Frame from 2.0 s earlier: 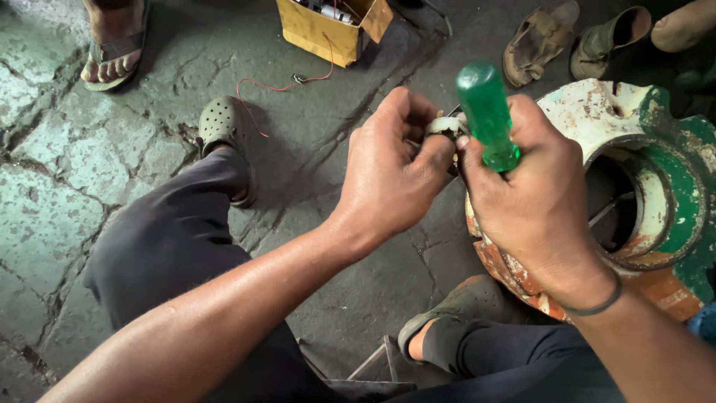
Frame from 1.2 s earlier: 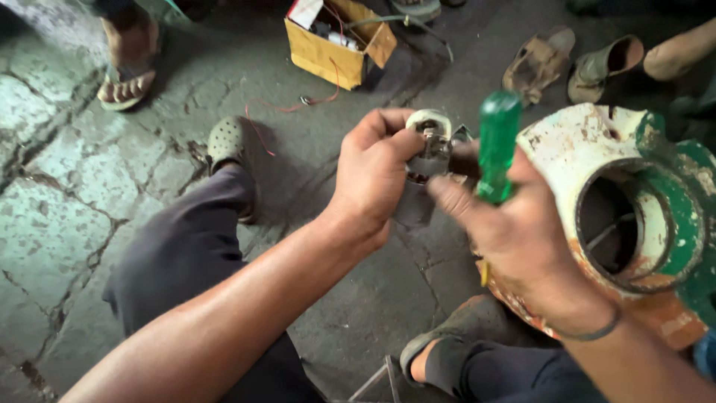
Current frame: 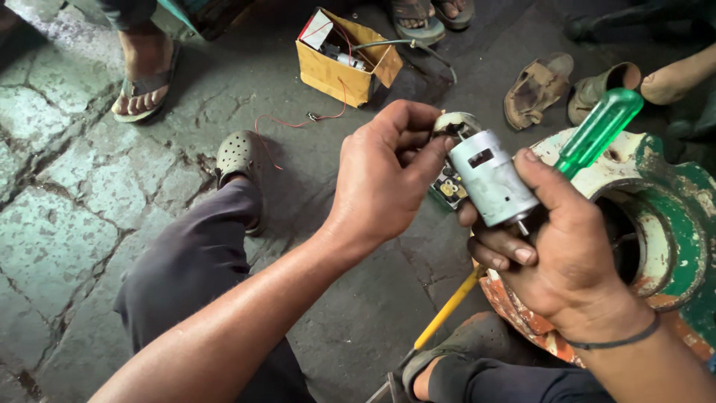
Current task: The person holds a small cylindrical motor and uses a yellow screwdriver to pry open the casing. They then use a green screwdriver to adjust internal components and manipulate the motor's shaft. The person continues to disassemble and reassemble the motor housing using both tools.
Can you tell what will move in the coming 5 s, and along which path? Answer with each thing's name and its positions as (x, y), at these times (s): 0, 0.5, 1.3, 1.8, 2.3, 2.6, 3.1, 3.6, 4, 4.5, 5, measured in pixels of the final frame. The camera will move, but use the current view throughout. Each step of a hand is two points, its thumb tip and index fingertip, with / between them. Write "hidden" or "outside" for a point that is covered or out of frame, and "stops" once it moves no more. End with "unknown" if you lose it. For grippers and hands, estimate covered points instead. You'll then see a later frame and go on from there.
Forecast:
round motor end cap: (456, 125) (465, 127) (450, 129) (454, 129) (459, 136) (463, 140) (466, 139) (473, 144) (467, 146) (466, 141) (462, 135)
green screwdriver handle: (597, 132) (603, 135) (598, 159) (611, 143) (607, 142) (613, 151) (614, 152) (627, 159) (642, 155) (639, 151) (642, 141)
yellow-sleeved screwdriver shaft: (450, 307) (450, 309) (492, 269) (463, 300) (455, 318) (446, 320) (441, 320) (433, 315) (445, 298) (455, 290) (473, 276)
left hand: (448, 140)/(439, 123) (453, 145)/(445, 118) (445, 141)/(440, 117) (445, 144)/(452, 108) (447, 150)/(464, 110) (451, 154)/(470, 115) (446, 157)/(471, 115) (443, 174)/(470, 122) (441, 177)/(473, 116) (434, 162)/(478, 108) (437, 149)/(467, 105)
right hand: (530, 158)/(480, 174) (543, 156)/(484, 170) (505, 179)/(494, 165) (528, 161)/(485, 177) (538, 159)/(475, 173) (542, 162)/(482, 174) (543, 160)/(486, 174) (545, 162)/(487, 176) (546, 162)/(499, 172) (537, 161)/(506, 163) (531, 162)/(505, 149)

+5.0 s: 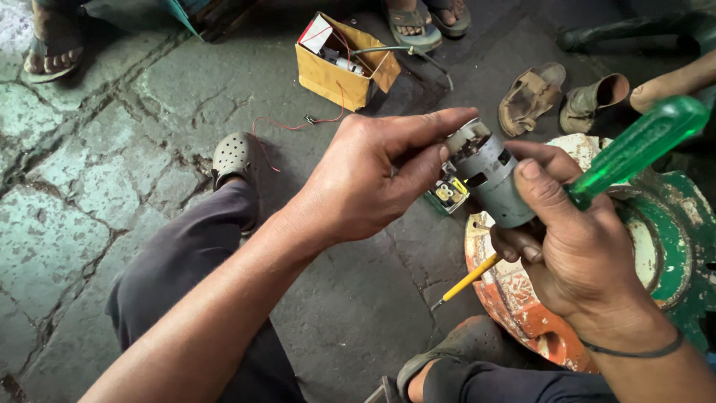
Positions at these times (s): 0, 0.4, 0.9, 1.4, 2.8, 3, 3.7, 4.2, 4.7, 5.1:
silver cylindrical motor: (496, 185) (495, 190) (504, 191) (505, 188) (519, 186) (520, 192) (520, 189) (520, 194) stops
round motor end cap: (467, 138) (461, 138) (449, 131) (451, 139) (457, 150) (459, 160) (457, 164) (461, 170) stops
green screwdriver handle: (638, 149) (631, 151) (643, 149) (652, 171) (635, 202) (635, 204) (651, 188) (666, 169) (661, 185) (667, 186)
yellow-sleeved screwdriver shaft: (471, 278) (476, 285) (487, 284) (499, 269) hidden hidden hidden (525, 268) (526, 255) (521, 251)
left hand: (442, 151)/(472, 108) (439, 147)/(464, 109) (436, 151)/(431, 120) (444, 167)/(459, 110) (452, 184)/(469, 123) (449, 191)/(473, 130) (452, 197)/(474, 134) (456, 204)/(476, 141) (453, 204)/(471, 141) (453, 203)/(469, 145)
right hand: (531, 167)/(504, 153) (531, 171)/(502, 161) (536, 173)/(503, 161) (527, 183)/(508, 161) (507, 200)/(526, 159) (505, 209)/(524, 160) (515, 205)/(522, 160) (522, 200)/(516, 166) (514, 212)/(523, 161) (518, 209)/(527, 165)

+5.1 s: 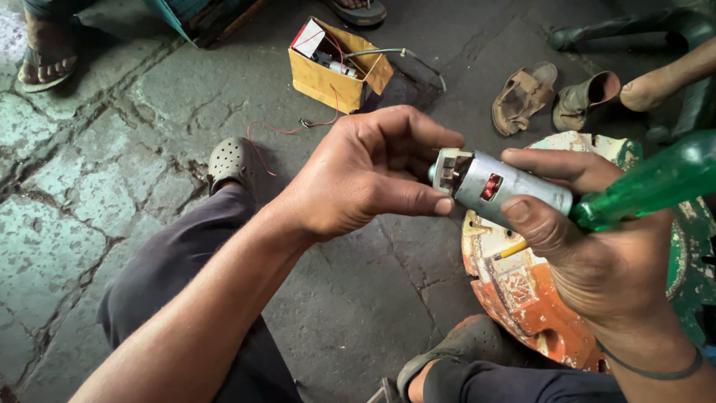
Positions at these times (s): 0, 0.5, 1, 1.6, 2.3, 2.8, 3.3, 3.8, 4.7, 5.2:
silver cylindrical motor: (512, 194) (509, 198) (503, 201) (499, 199) (495, 205) (493, 175) (498, 178) (489, 199) (475, 224) (454, 213)
round motor end cap: (447, 172) (445, 186) (444, 188) (448, 182) (453, 191) (441, 156) (454, 166) (470, 199) (456, 226) (426, 168)
green screwdriver handle: (651, 181) (648, 173) (635, 174) (630, 150) (578, 140) (603, 199) (627, 151) (597, 146) (586, 178) (545, 169)
yellow-sleeved screwdriver shaft: (512, 250) (519, 254) (520, 258) (507, 273) (487, 323) (491, 301) (496, 278) (465, 306) (455, 323) (453, 350)
left hand: (443, 203)/(458, 146) (442, 218)/(461, 162) (442, 219)/(461, 163) (448, 213)/(463, 152) (448, 220)/(471, 158) (445, 187)/(457, 127) (454, 201)/(468, 132) (495, 247)/(493, 136) (510, 259)/(522, 193) (460, 173)/(475, 187)
right hand: (507, 208)/(515, 164) (508, 209)/(512, 169) (504, 212)/(505, 171) (516, 194)/(501, 172) (520, 177)/(482, 186) (492, 217)/(502, 153) (519, 193)/(491, 158) (543, 206)/(483, 169) (527, 244)/(499, 244) (506, 197)/(439, 210)

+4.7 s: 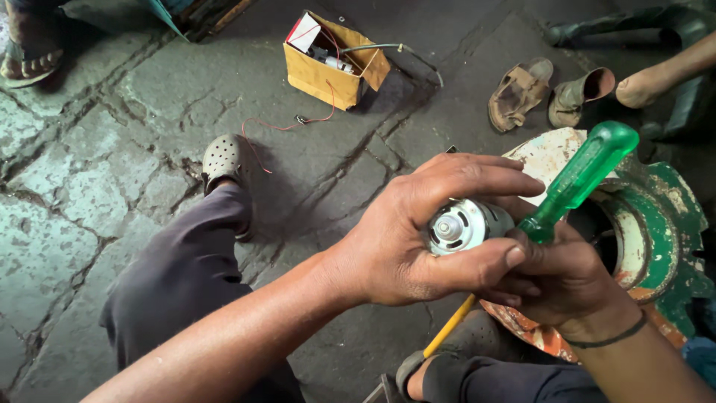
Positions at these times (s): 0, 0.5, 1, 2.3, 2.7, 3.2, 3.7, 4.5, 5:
silver cylindrical motor: (472, 225) (451, 215) (389, 182) (352, 144) (373, 161) (367, 160) (378, 184) (405, 195) (351, 154)
round motor end cap: (453, 227) (424, 170) (372, 134) (346, 105) (373, 122) (366, 119) (389, 145) (416, 155) (341, 113)
green screwdriver handle: (580, 179) (540, 171) (669, 218) hidden outside (562, 129) (494, 49) (379, 108) hidden
yellow-sleeved screwdriver shaft: (452, 322) (451, 350) (508, 242) (538, 178) (519, 219) (584, 235) (507, 212) (444, 183) (430, 191)
left hand: (508, 261)/(519, 196) (457, 175)/(471, 189) (379, 109)/(410, 142) (334, 87)/(366, 103) (361, 103)/(394, 118) (353, 94)/(380, 114) (385, 113)/(410, 138) (407, 125)/(442, 146) (330, 87)/(371, 105)
right hand: (522, 244)/(495, 244) (502, 198)/(435, 211) (577, 196)/(527, 203) outside/(626, 206) (519, 230)/(524, 183) (527, 222)/(508, 206) (486, 200)/(472, 181) (437, 180)/(434, 224) (459, 217)/(446, 225)

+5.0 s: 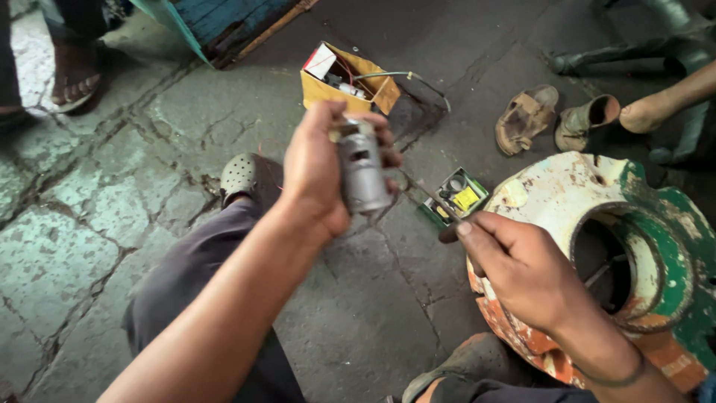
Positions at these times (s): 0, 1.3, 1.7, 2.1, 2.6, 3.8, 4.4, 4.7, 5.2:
silver cylindrical motor: (362, 168) (416, 205) (420, 207) (423, 212) (421, 211) (431, 221) (417, 209) (418, 212) (429, 193)
round motor end cap: (354, 130) (434, 167) (440, 167) (445, 172) (440, 171) hidden (438, 173) (443, 177) (443, 156)
green screwdriver handle: hidden (376, 114) (373, 106) (377, 110) (368, 108) (383, 116) (368, 101) (376, 103) (366, 111)
yellow-sleeved screwdriver shaft: (439, 205) (605, 225) (599, 269) (597, 284) (618, 236) (590, 266) (618, 232) (610, 205) (539, 105)
left hand: (344, 106)/(381, 123) (423, 141)/(427, 156) (425, 142)/(432, 155) (431, 149)/(436, 160) (429, 147)/(429, 159) (443, 163)/(434, 171) (426, 150)/(421, 165) (426, 158)/(429, 164) (428, 157)/(434, 141)
right hand: (466, 230)/(454, 238) (566, 206)/(531, 198) (539, 231)/(522, 206) (513, 241)/(508, 210) (583, 221)/(562, 213) (533, 225)/(519, 207) (589, 222)/(574, 212) (653, 215)/(593, 197) (486, 189)/(476, 174)

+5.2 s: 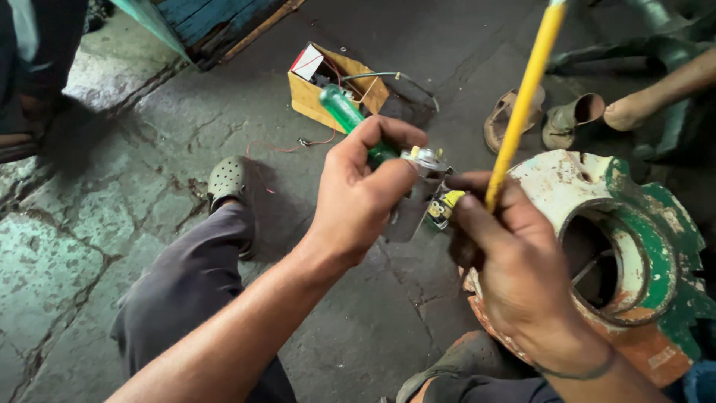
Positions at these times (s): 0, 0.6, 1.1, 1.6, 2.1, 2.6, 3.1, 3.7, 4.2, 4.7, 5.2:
silver cylindrical motor: (414, 199) (451, 202) (452, 203) (406, 182) (413, 186) (420, 192) (416, 184) (415, 185) (425, 196) (420, 195) (403, 209)
round motor end cap: (427, 162) (462, 167) (455, 164) (405, 161) (420, 167) (431, 172) (423, 163) (424, 163) (432, 179) (424, 179) (419, 171)
green screwdriver handle: (349, 118) (368, 121) (396, 126) (347, 117) (356, 112) (358, 110) (353, 112) (355, 105) (380, 115) (371, 112) (379, 131)
yellow-sleeved screwdriver shaft: (520, 112) (513, 115) (478, 103) (570, 143) (604, 179) (604, 234) (596, 240) (575, 293) (579, 300) (616, 258) (615, 212)
left hand: (412, 163)/(418, 147) (459, 196)/(444, 145) (481, 227)/(458, 150) (448, 176)/(414, 156) (435, 200)/(421, 154) (446, 204)/(431, 159) (444, 199)/(429, 158) (448, 200)/(420, 150) (447, 213)/(429, 161) (445, 205)/(420, 169) (410, 151)/(430, 167)
right hand: (470, 195)/(460, 180) (475, 208)/(461, 184) (498, 202)/(464, 206) (573, 145)/(526, 164) (661, 172)/(619, 170) (634, 256)/(638, 224) (578, 242)/(589, 214) (506, 257)/(530, 231) (498, 259)/(522, 242) (606, 250)/(628, 216) (615, 203)/(601, 203)

